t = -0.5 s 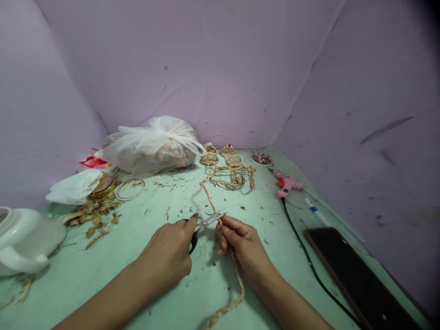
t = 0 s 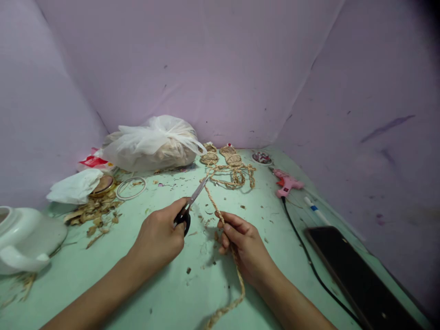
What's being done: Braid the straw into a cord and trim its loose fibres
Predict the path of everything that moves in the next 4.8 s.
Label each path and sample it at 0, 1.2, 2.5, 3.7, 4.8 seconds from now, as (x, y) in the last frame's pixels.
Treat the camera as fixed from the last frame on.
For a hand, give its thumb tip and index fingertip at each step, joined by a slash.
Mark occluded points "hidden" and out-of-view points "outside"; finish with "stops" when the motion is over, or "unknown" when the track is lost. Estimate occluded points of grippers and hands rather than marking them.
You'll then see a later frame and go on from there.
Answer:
black-handled scissors: (190, 201) (200, 215) (199, 215) (187, 205) (198, 224)
braided straw cord: (221, 218) (225, 216) (222, 214) (216, 218) (207, 231)
left hand: (179, 222)/(191, 209) (183, 235)/(195, 207) (182, 232)/(196, 206) (199, 218)/(193, 206) (212, 247)/(204, 227)
right hand: (221, 225)/(218, 216) (225, 224)/(221, 212) (220, 229)/(215, 208) (222, 232)/(212, 215) (215, 231)/(212, 233)

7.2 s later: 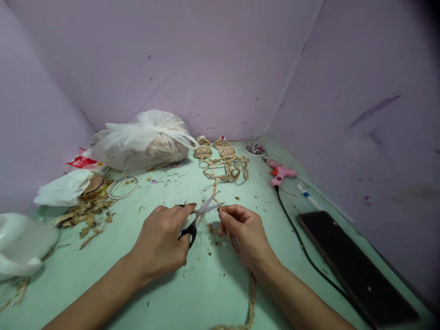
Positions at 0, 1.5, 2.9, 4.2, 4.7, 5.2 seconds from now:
black-handled scissors: (199, 213) (201, 222) (177, 194) (198, 223) (198, 224) (170, 197)
braided straw cord: (218, 204) (211, 223) (189, 232) (203, 207) (202, 209) (213, 210)
left hand: (183, 231)/(195, 209) (181, 245)/(199, 223) (181, 210)/(178, 198) (185, 241)/(196, 218) (179, 245)/(194, 233) (162, 212)/(168, 208)
right hand: (217, 214)/(220, 214) (216, 223)/(213, 231) (190, 245)/(192, 250) (209, 222)/(209, 228) (209, 224)/(206, 231) (212, 216)/(212, 217)

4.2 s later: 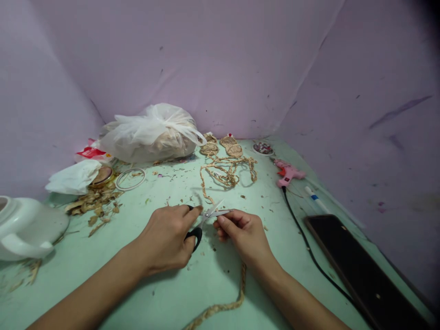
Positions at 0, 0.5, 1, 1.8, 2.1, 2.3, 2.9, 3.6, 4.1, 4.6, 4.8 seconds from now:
black-handled scissors: (204, 218) (204, 219) (178, 191) (184, 200) (194, 205) (210, 242) (235, 280) (218, 232) (226, 241) (202, 206) (204, 210)
braided straw cord: (210, 203) (210, 205) (220, 206) (207, 219) (199, 222) (227, 216) (225, 216) (206, 210) (213, 212) (215, 212) (219, 207)
left hand: (191, 235)/(202, 214) (185, 239)/(200, 228) (169, 206)/(175, 202) (195, 209)/(191, 200) (202, 228)/(200, 209) (216, 267)/(218, 243) (199, 288)/(216, 290) (210, 251)/(219, 240) (207, 257)/(219, 249) (195, 225)/(203, 217) (197, 228)/(202, 215)
right hand: (217, 218)/(216, 224) (216, 220)/(213, 227) (220, 212)/(219, 213) (207, 230)/(206, 230) (212, 222)/(209, 220) (245, 191)/(234, 191) (225, 163)/(226, 166) (208, 212)/(214, 212) (211, 222)/(217, 213) (214, 219)/(213, 216) (218, 211)/(218, 208)

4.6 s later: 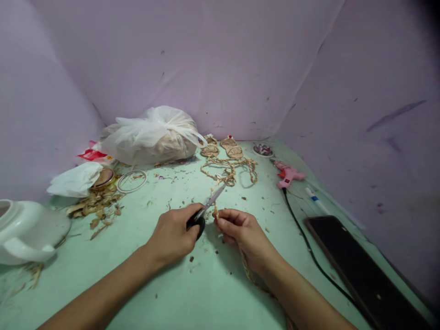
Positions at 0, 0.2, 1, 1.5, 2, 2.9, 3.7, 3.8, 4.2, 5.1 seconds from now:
black-handled scissors: (204, 208) (206, 212) (207, 215) (209, 215) (209, 216) (206, 212) (202, 207) (207, 211) stops
braided straw cord: (217, 214) (221, 209) (218, 206) (218, 207) (220, 206) (221, 205) (224, 205) (224, 202) (222, 206) (225, 211)
left hand: (197, 227)/(205, 219) (199, 230)/(203, 217) (197, 232)/(206, 210) (199, 235)/(208, 209) (199, 235)/(211, 217) (196, 229)/(207, 206) (193, 223)/(203, 201) stops
right hand: (216, 221)/(215, 218) (220, 214)/(220, 210) (220, 217)/(219, 216) (219, 218)/(219, 217) (219, 216)/(222, 217) (220, 215)/(220, 218) (224, 213)/(224, 212) (223, 214)/(224, 214) (221, 215)/(220, 216) (226, 221)/(218, 208)

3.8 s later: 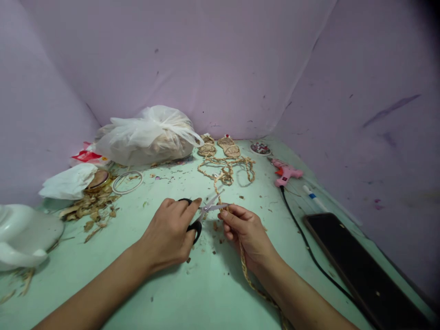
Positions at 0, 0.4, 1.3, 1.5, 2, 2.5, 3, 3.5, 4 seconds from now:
black-handled scissors: (203, 211) (204, 211) (203, 208) (203, 209) (202, 212) (186, 193) (206, 216) stops
braided straw cord: (220, 202) (218, 205) (221, 211) (219, 214) (216, 216) (220, 211) (217, 206) (216, 204) (219, 205)
left hand: (191, 226)/(202, 203) (192, 227)/(203, 204) (191, 225)/(200, 202) (191, 227)/(200, 203) (186, 228)/(199, 207) (182, 213)/(189, 195) (191, 232)/(204, 210) (192, 235)/(202, 210) (188, 235)/(202, 213)
right hand: (219, 213)/(221, 214) (218, 215)/(216, 215) (222, 220)/(215, 208) (221, 222)/(211, 211) (220, 225)/(207, 211) (221, 220)/(214, 205) (218, 218)/(220, 211) (221, 216)/(231, 197) (223, 214)/(234, 195)

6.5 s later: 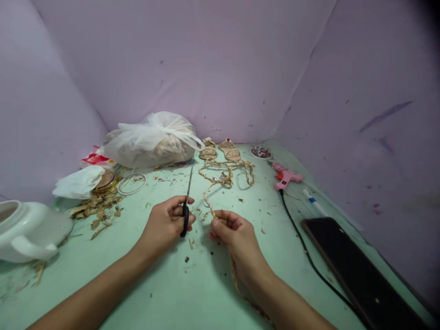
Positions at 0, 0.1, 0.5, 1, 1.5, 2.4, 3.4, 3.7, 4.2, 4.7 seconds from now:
black-handled scissors: (186, 203) (185, 206) (189, 216) (205, 253) (197, 257) (195, 244) (200, 242) (202, 236) (192, 231) (184, 223)
braided straw cord: (212, 213) (204, 218) (196, 223) (220, 238) (215, 241) (211, 237) (208, 242) (212, 239) (202, 258) (211, 252)
left hand: (196, 218)/(192, 206) (199, 219)/(193, 206) (199, 233)/(198, 214) (212, 288)/(219, 257) (206, 291)/(211, 257) (204, 274)/(207, 244) (208, 269)/(204, 236) (215, 263)/(207, 233) (207, 253)/(197, 222) (192, 247)/(188, 225)
right hand: (210, 219)/(215, 215) (203, 227)/(209, 223) (198, 236)/(202, 234) (231, 201)/(229, 198) (223, 209)/(221, 207) (230, 202)/(231, 204) (214, 219)/(215, 224) (220, 212)/(219, 214) (202, 254)/(202, 241) (206, 248)/(209, 236)

